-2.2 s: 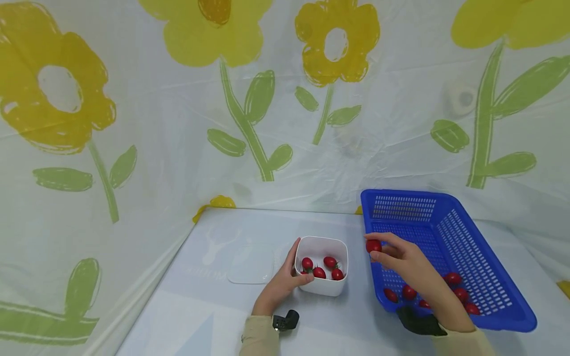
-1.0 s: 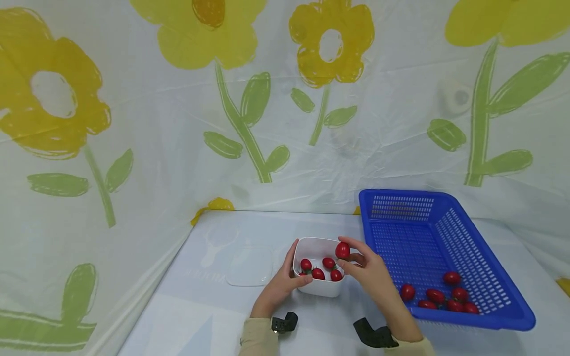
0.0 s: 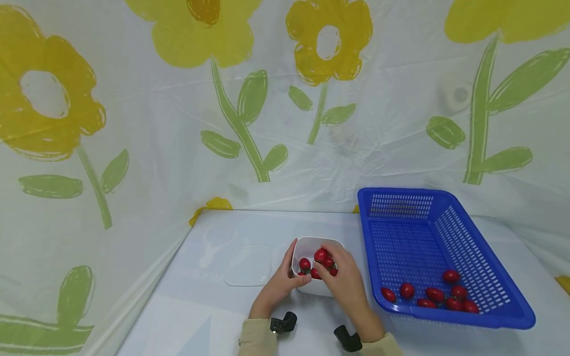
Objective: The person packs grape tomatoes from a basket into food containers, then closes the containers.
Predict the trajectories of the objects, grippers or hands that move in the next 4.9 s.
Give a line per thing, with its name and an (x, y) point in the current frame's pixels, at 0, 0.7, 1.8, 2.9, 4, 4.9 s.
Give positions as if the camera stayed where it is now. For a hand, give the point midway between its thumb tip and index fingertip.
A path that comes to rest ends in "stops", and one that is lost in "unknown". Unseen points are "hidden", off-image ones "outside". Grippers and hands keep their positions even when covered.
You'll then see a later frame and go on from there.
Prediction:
red grape tomato: (321, 255) (325, 262) (320, 270) stops
right hand: (317, 256) (316, 261) (316, 263) (365, 260) (404, 278) (400, 291)

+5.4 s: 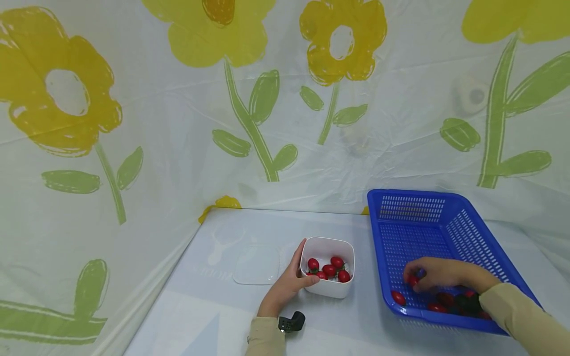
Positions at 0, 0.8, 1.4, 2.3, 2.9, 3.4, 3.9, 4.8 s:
red grape tomato: (413, 280) (408, 262) (395, 250) (353, 245) (335, 248) (330, 252) (324, 256) hidden
right hand: (410, 288) (403, 267) (389, 252) (349, 245) (332, 249) (325, 253) (324, 257) (317, 267)

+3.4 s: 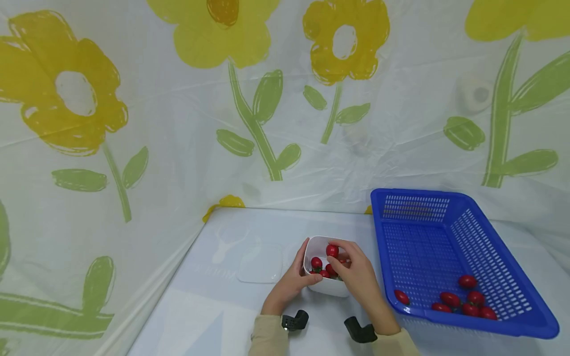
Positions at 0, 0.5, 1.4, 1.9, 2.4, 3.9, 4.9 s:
right hand: (328, 251) (326, 255) (319, 265) (328, 266) (351, 268) (402, 295) (404, 303)

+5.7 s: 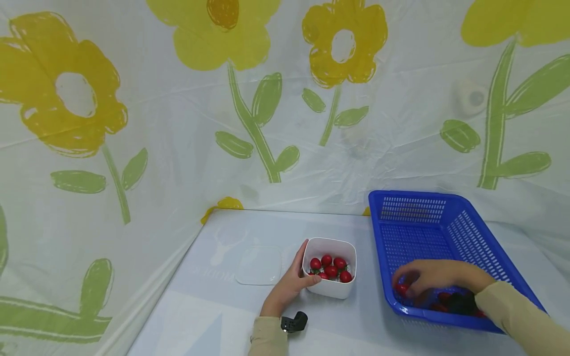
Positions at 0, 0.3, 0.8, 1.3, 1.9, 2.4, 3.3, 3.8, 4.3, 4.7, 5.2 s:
red grape tomato: (403, 290) (406, 276) (406, 266) (394, 257) (371, 251) (351, 250) (329, 259) (327, 260) (313, 258) stops
right hand: (400, 291) (405, 280) (403, 269) (390, 261) (366, 254) (346, 252) (325, 260) (322, 262) (323, 263) (327, 258) (340, 259)

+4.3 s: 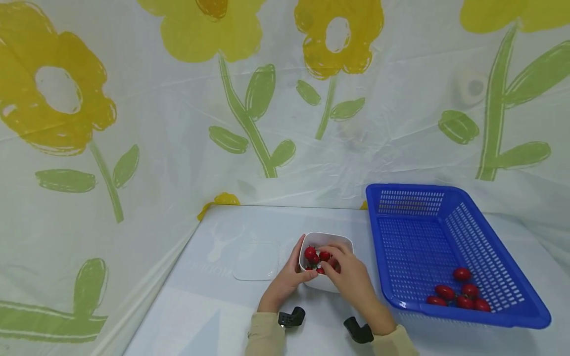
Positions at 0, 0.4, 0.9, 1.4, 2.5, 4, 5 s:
red grape tomato: (445, 292) (445, 292) (445, 292) (445, 292) (445, 292) (438, 292) (416, 257)
right hand: (319, 258) (322, 253) (336, 255) (360, 263) (427, 268) (437, 297) (411, 255)

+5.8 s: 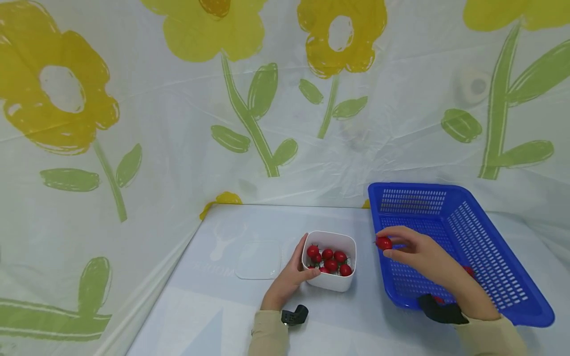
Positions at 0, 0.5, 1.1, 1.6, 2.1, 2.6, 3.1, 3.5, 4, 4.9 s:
red grape tomato: (384, 242) (364, 245) (352, 246) (339, 247) (332, 252) (317, 262) stops
right hand: (381, 245) (362, 245) (350, 247) (335, 248) (326, 254) (322, 260) (323, 258) (328, 252) (350, 255) (390, 259)

